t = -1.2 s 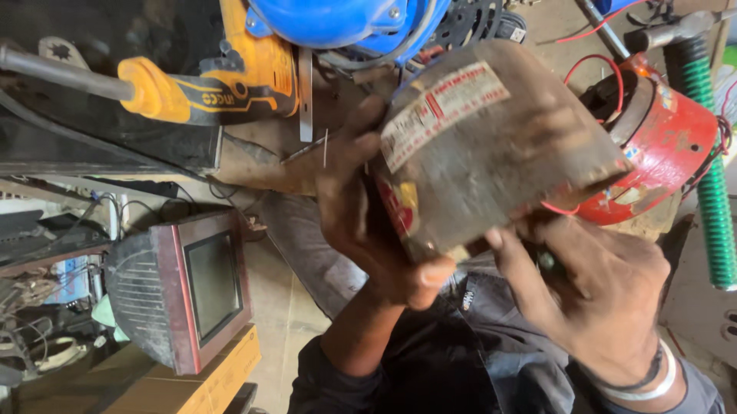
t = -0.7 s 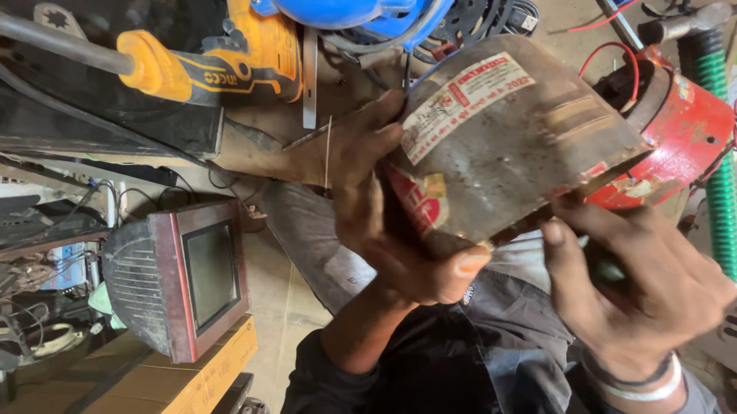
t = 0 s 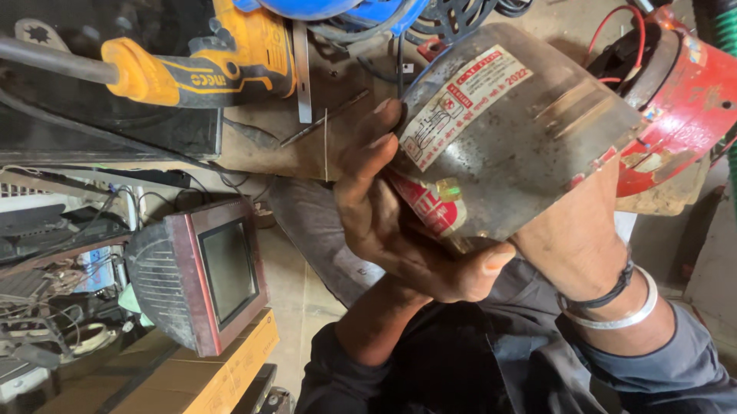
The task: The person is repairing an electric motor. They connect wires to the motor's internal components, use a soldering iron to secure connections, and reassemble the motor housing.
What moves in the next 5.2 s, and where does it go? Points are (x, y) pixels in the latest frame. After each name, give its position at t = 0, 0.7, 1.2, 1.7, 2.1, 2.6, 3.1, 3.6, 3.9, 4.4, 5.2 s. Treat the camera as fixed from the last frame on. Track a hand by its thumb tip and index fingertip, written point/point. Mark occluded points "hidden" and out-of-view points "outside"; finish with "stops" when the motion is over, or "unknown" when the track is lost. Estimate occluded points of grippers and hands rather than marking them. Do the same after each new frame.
round metal motor cover with stickers: (507, 138) (458, 140) (444, 147) (442, 139) (456, 140) (459, 143) (459, 142) (461, 143) (460, 143) (460, 143) (453, 147)
green-handled screwdriver: (611, 258) (611, 266) hidden hidden hidden hidden hidden hidden hidden hidden (580, 155)
left hand: (498, 250)/(380, 139) (384, 187)/(352, 119) (411, 168)/(375, 135) (438, 171)/(383, 139) (443, 181)/(388, 145) (444, 182)/(389, 143) (442, 183)/(392, 144) (444, 184)/(392, 141) (445, 184)/(392, 145) (446, 184)/(392, 144) (400, 175)/(370, 135)
right hand: (447, 142)/(475, 62) (543, 236)/(556, 234) (450, 153)/(459, 136) (461, 143)/(473, 132) (451, 150)/(470, 137) (447, 151)/(464, 136) (457, 154)/(475, 148) (458, 157)/(479, 151) (467, 158)/(482, 151) (465, 159)/(480, 155) (535, 159)/(527, 146)

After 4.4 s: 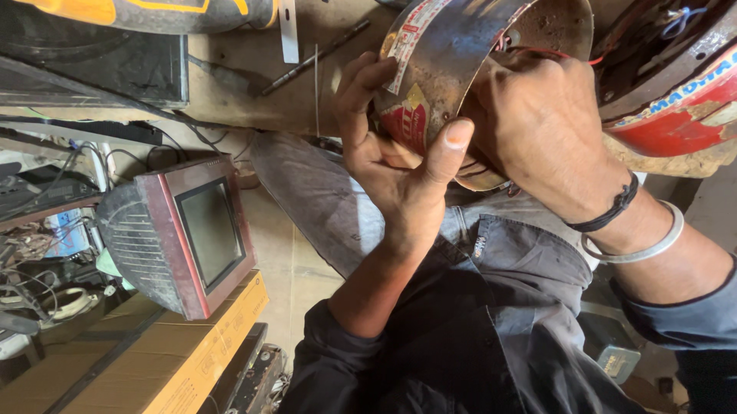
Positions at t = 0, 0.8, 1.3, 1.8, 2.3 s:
round metal motor cover with stickers: (481, 80) (473, 86) (467, 81) (458, 76) (470, 83)
left hand: (464, 132)/(396, 85) (409, 122)/(370, 75) (436, 125)/(376, 83) (448, 125)/(376, 83) (445, 125)/(383, 85)
right hand: (477, 108)/(495, 102) (578, 96)/(563, 83) (481, 155)/(481, 145) (463, 131)/(468, 118) (469, 124)/(481, 122)

